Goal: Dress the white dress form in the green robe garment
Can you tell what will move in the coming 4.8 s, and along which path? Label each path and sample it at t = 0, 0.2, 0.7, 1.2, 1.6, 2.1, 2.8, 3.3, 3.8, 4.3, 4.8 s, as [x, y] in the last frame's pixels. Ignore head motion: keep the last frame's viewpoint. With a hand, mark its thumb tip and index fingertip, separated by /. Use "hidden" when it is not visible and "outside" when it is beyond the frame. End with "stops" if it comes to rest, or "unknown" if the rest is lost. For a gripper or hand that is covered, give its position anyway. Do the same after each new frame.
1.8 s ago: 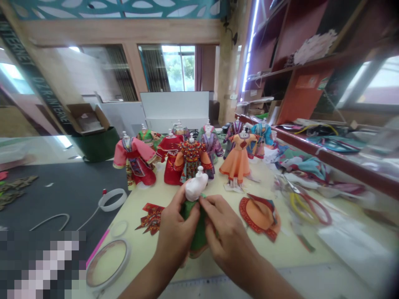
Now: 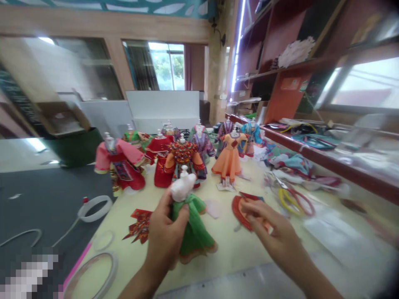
white miniature dress form: [183, 188] [175, 185] [180, 184] [179, 185] [175, 185] [176, 185] [178, 185] [180, 185] [181, 185] [181, 185] [177, 184]
green robe garment with orange trim: [195, 228] [187, 226] [186, 226] [185, 225] [181, 223] [179, 225] [180, 220] [181, 227] [184, 227] stops
left hand: [188, 201]/[179, 183] [185, 198]/[178, 182] [187, 198]/[179, 181] [182, 199]/[179, 185] stops
right hand: [251, 214]/[242, 208] [283, 223]/[275, 222] [276, 221]/[276, 227] unknown

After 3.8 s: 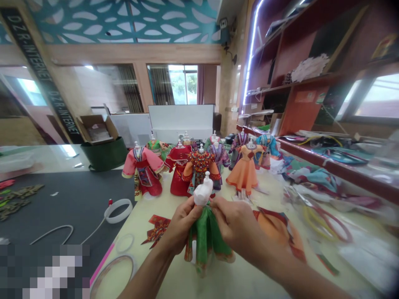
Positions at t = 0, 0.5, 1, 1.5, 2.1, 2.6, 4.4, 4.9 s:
white miniature dress form: [203, 193] [203, 193] [200, 192] [202, 193] [203, 194] [205, 195] [205, 202] [206, 201]
green robe garment with orange trim: [208, 235] [208, 236] [209, 234] [209, 235] [210, 235] [212, 236] [215, 238] [210, 236]
left hand: [205, 205]/[210, 193] [205, 204]/[209, 194] [202, 203]/[207, 195] [204, 205]/[209, 196] [204, 206]/[210, 197] [206, 206]/[209, 193] [211, 217]/[209, 202] [200, 224]/[199, 210]
right hand: [214, 209]/[215, 217] [213, 210]/[211, 216] [220, 209]/[210, 210] [216, 209]/[210, 214] [215, 207]/[215, 218] [214, 211]/[215, 218] [228, 238]/[223, 226] [224, 224]/[219, 220]

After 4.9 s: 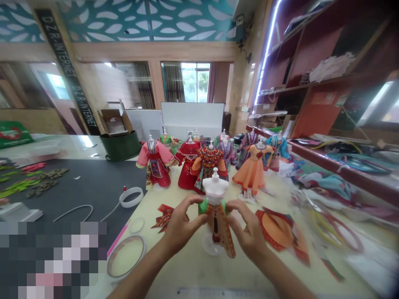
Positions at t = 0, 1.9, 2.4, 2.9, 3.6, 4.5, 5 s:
green robe garment with orange trim: [217, 222] [209, 215] [207, 218] [212, 223] [211, 226] [216, 227] [215, 222]
left hand: [207, 214]/[206, 201] [183, 201]/[187, 204] [184, 202]/[187, 202] [185, 204]/[184, 204] [187, 197]/[185, 192] [224, 188]/[222, 178] [222, 183]/[220, 177]
right hand: [229, 216]/[225, 212] [238, 208]/[235, 210] [238, 209]/[236, 211] [236, 211]/[234, 207] [236, 211]/[240, 208] [233, 212]/[235, 210] [234, 213]/[236, 209]

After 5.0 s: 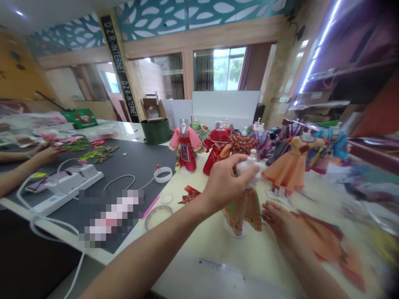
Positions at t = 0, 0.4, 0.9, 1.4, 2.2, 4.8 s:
white miniature dress form: [251, 172] [249, 171] [248, 172] [248, 172] [248, 172] [235, 162]
green robe garment with orange trim: [244, 208] [242, 206] [241, 204] [241, 204] [241, 204] [231, 188]
orange garment with red border: [324, 242] [324, 242] [324, 242] [324, 242] [324, 242] [290, 224]
left hand: [260, 167]/[256, 162] [257, 161]/[248, 149] [175, 213]/[185, 220] [191, 205]/[193, 203] [196, 198]/[200, 201] [230, 205]/[228, 207]
right hand: [265, 205]/[267, 203] [266, 205]/[267, 202] [267, 205]/[268, 203] [267, 205]/[268, 204] [273, 203]/[270, 205] [301, 204]/[296, 204]

